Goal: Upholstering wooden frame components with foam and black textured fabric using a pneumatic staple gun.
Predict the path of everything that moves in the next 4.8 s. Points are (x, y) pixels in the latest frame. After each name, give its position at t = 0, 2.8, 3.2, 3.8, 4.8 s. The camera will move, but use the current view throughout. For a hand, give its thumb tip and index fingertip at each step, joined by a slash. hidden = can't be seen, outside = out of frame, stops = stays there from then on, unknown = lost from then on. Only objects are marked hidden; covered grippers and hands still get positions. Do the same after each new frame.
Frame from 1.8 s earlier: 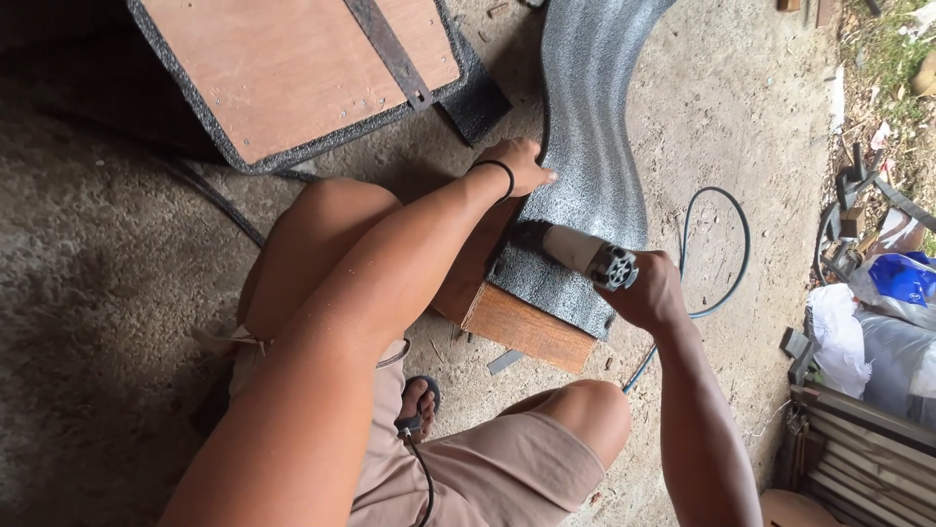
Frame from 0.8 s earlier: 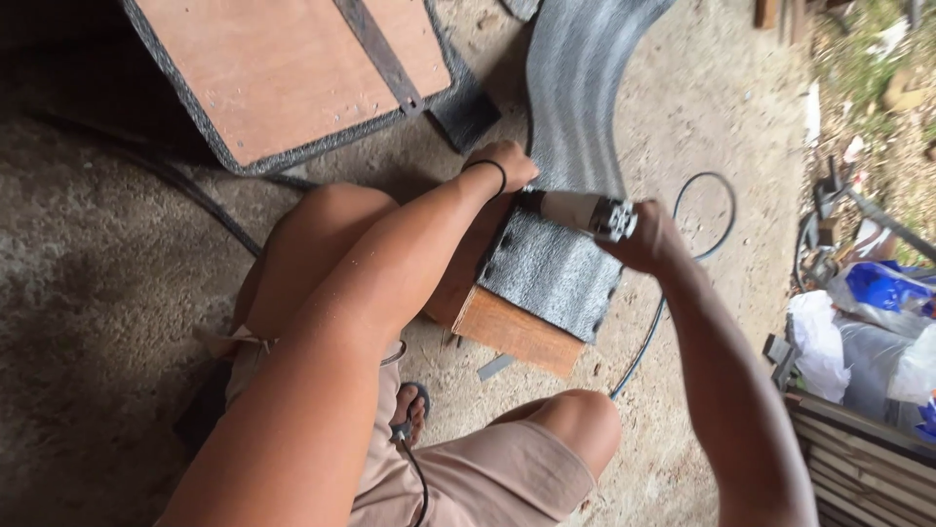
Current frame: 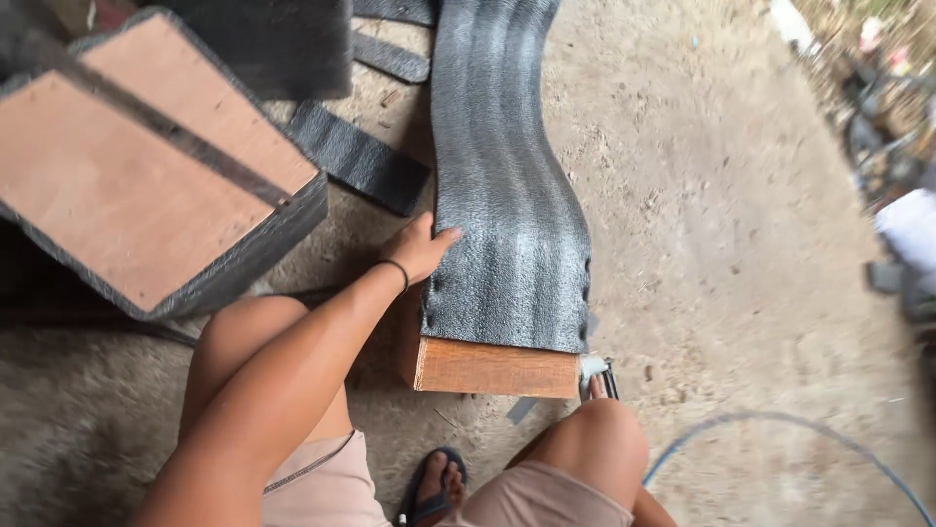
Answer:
grey pneumatic staple gun: (597, 376) hidden hidden (659, 426) (659, 426)
long black textured foam sheet: (500, 183) (518, 224) (513, 181) (551, 179) (535, 190)
wooden box frame: (490, 354) (578, 288) (487, 310) (486, 305) (483, 299)
right hand: (615, 365)/(623, 337) (517, 297)/(523, 284) (525, 311)/(542, 305) (560, 260)/(595, 244) (569, 198)/(571, 211)

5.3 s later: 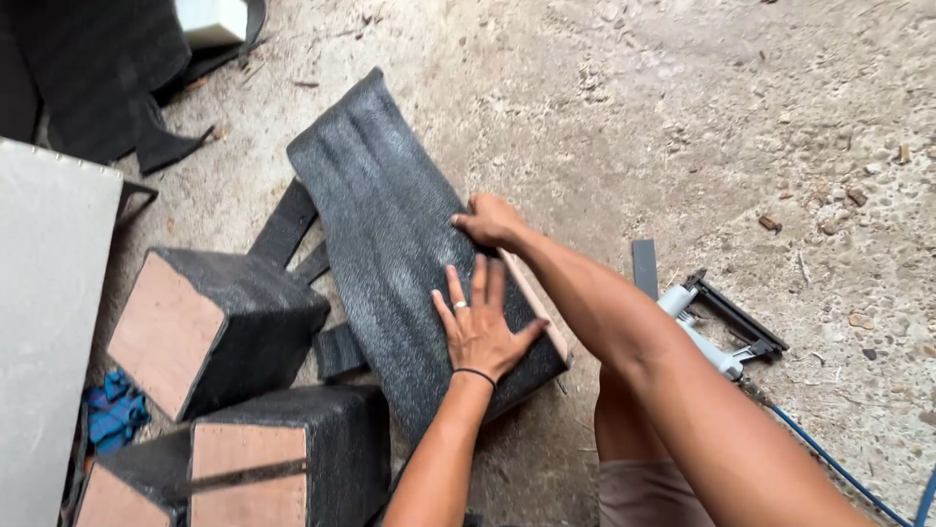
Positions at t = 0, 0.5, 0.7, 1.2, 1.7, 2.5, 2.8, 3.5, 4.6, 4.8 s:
grey pneumatic staple gun: (717, 329) (717, 329) (717, 329) (717, 329) (684, 295) (641, 324) (610, 336) (596, 319) (577, 290) (580, 256)
long black textured foam sheet: (409, 256) (410, 239) (412, 237) (428, 239) (419, 245) (414, 274) (417, 280) stops
wooden box frame: (505, 322) (504, 317) (506, 311) (525, 328) (502, 337) (466, 338) stops
left hand: (549, 321)/(493, 260) (542, 299)/(477, 247) (537, 290)/(481, 241) (522, 264)/(493, 219) (514, 253)/(488, 221) (505, 236)/(481, 207) (502, 237)/(479, 207) (497, 237)/(474, 207) (493, 236)/(471, 207) (491, 231)/(475, 206)
right hand: (452, 218)/(474, 221) (448, 207)/(473, 211) (452, 206)/(468, 213) (483, 233)/(479, 242) (674, 348)/(689, 320) (701, 343)/(707, 329) (689, 343)/(644, 312) (668, 312)/(623, 290) (648, 277)/(615, 257) (639, 270)/(643, 251)

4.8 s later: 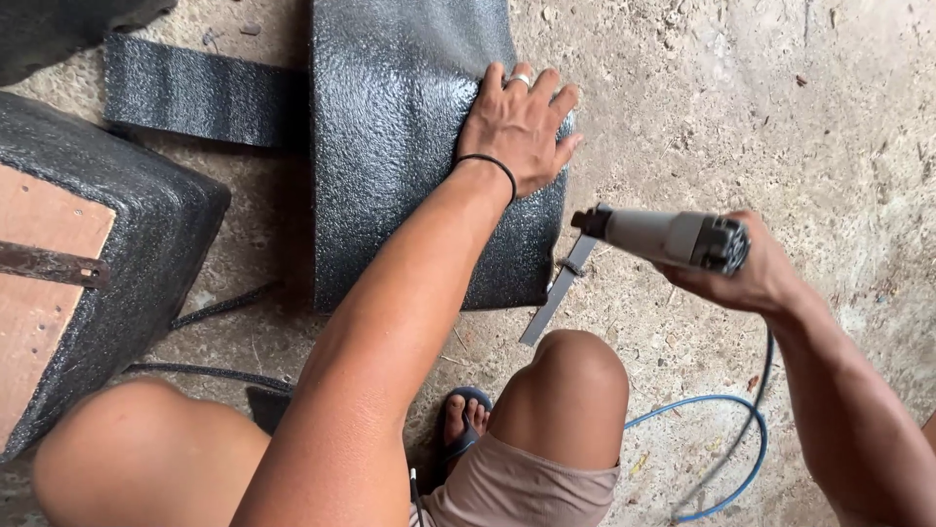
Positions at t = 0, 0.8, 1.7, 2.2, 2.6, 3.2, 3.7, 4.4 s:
grey pneumatic staple gun: (661, 237) (634, 214) (640, 149) (656, 214) (658, 214) (636, 142) (636, 199) (573, 288)
left hand: (570, 135)/(561, 88) (575, 125)/(567, 85) (542, 107)/(545, 113) (541, 114)/(539, 124) (553, 120)/(543, 119) (525, 110)/(539, 117) (530, 110)/(541, 114) (537, 115)/(538, 119)
right hand: (669, 274)/(670, 256) (657, 236)/(649, 197) (647, 176)/(692, 164) (651, 242)/(682, 232) (646, 241)/(663, 213) (652, 169)/(683, 168) (655, 229)/(660, 195) (568, 182)/(566, 176)

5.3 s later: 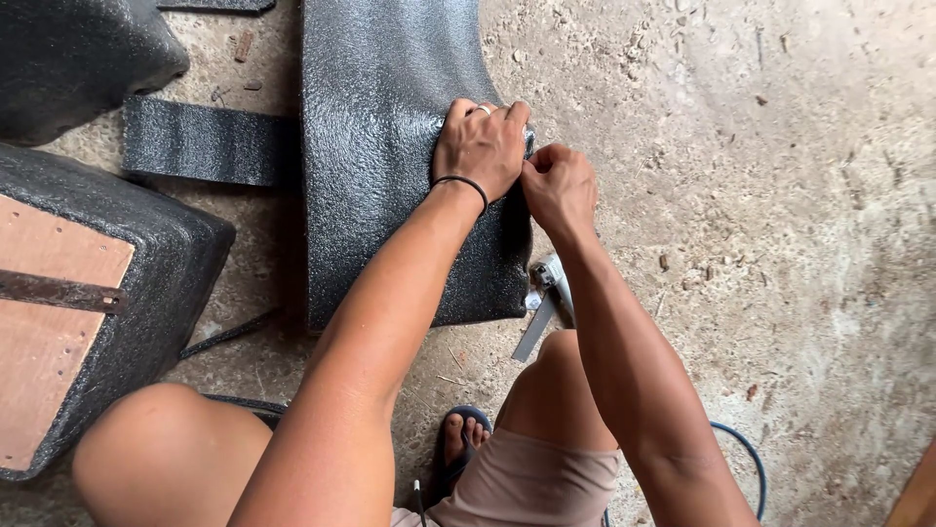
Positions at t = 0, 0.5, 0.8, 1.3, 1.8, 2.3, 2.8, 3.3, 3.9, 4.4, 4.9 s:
long black textured foam sheet: (402, 135) (399, 130) (400, 132) (393, 130) (392, 134) (392, 138) (389, 136) (389, 129) (389, 128) (390, 123) (396, 116)
wooden box frame: (421, 234) (421, 234) (421, 234) (421, 234) (421, 234) (421, 234) (421, 234) (421, 234) (421, 234) (405, 215) (412, 210)
left hand: (514, 126)/(515, 124) (504, 122)/(509, 121) (499, 120)/(511, 118) (503, 118)/(506, 119) (500, 122)/(505, 121) (500, 124)/(504, 125) (498, 123)/(500, 123) (497, 129)/(502, 114) (497, 115)/(502, 117) (508, 114)/(508, 105) (516, 111)/(510, 104)
right hand: (529, 163)/(533, 168) (529, 153)/(532, 164) (529, 156)/(530, 157) (517, 159)/(526, 159) (522, 161)/(524, 162) (510, 164)/(528, 167) (518, 168)/(522, 166) (518, 154)/(522, 158) (551, 173)/(552, 175) (549, 199)/(548, 195) (543, 335)/(545, 330)

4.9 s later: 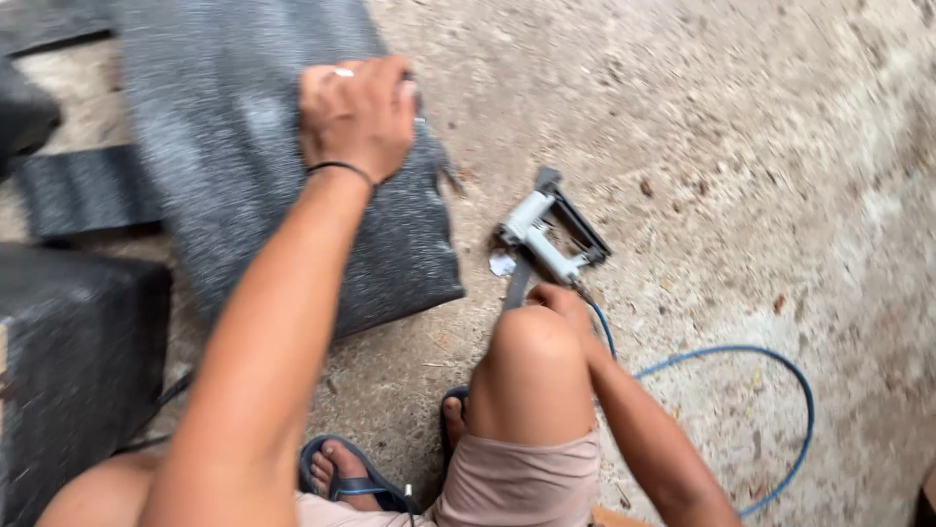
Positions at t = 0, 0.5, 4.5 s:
long black textured foam sheet: (271, 132) (298, 106) hidden
wooden box frame: (329, 227) (398, 205) hidden
right hand: (531, 306)/(534, 300) (644, 247)/(644, 245) (563, 336)/(568, 315)

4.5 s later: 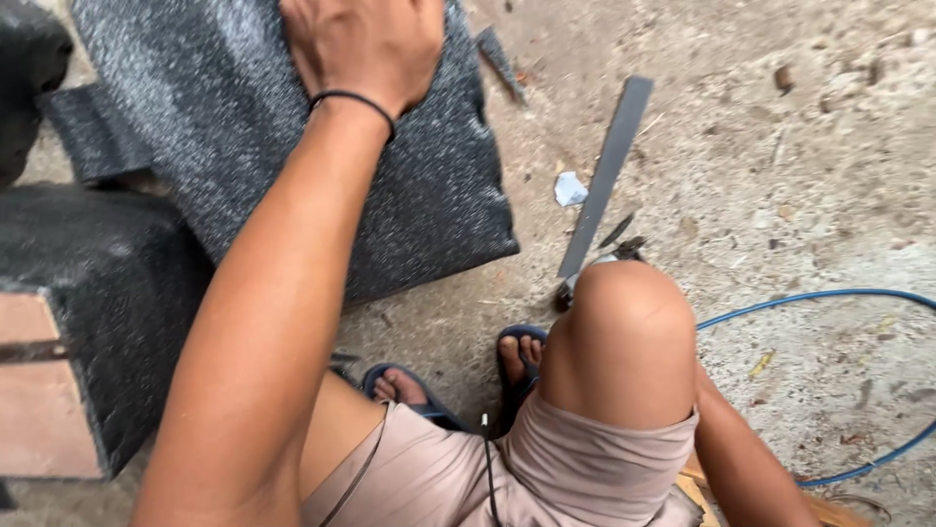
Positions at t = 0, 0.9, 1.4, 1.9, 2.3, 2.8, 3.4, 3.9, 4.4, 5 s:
grey pneumatic staple gun: (597, 266) (597, 266) (597, 266) (597, 266) (597, 266) (597, 266) (597, 266) (597, 266) (579, 302) (615, 299)
long black textured foam sheet: hidden (401, 44) (416, 104) (400, 117) (317, 90) (309, 71) (309, 61) (306, 53) (307, 52) (298, 66)
wooden box frame: hidden (476, 142) (468, 129) (468, 159) (372, 195) (370, 185) (368, 174) (369, 172) (369, 178) (361, 194)
small metal nail: hidden outside outside (827, 88) (699, 69) (491, 39) (481, 28) (493, 22) hidden hidden
right hand: (622, 288)/(632, 266) (813, 109)/(864, 93) (933, 166)/outside (930, 182)/(933, 183) (666, 128)/(669, 107) (508, 48)/(514, 45) (496, 30)/(505, 29) (515, 24)/(516, 21) (574, 284)/(588, 267) (617, 331)/(641, 300)

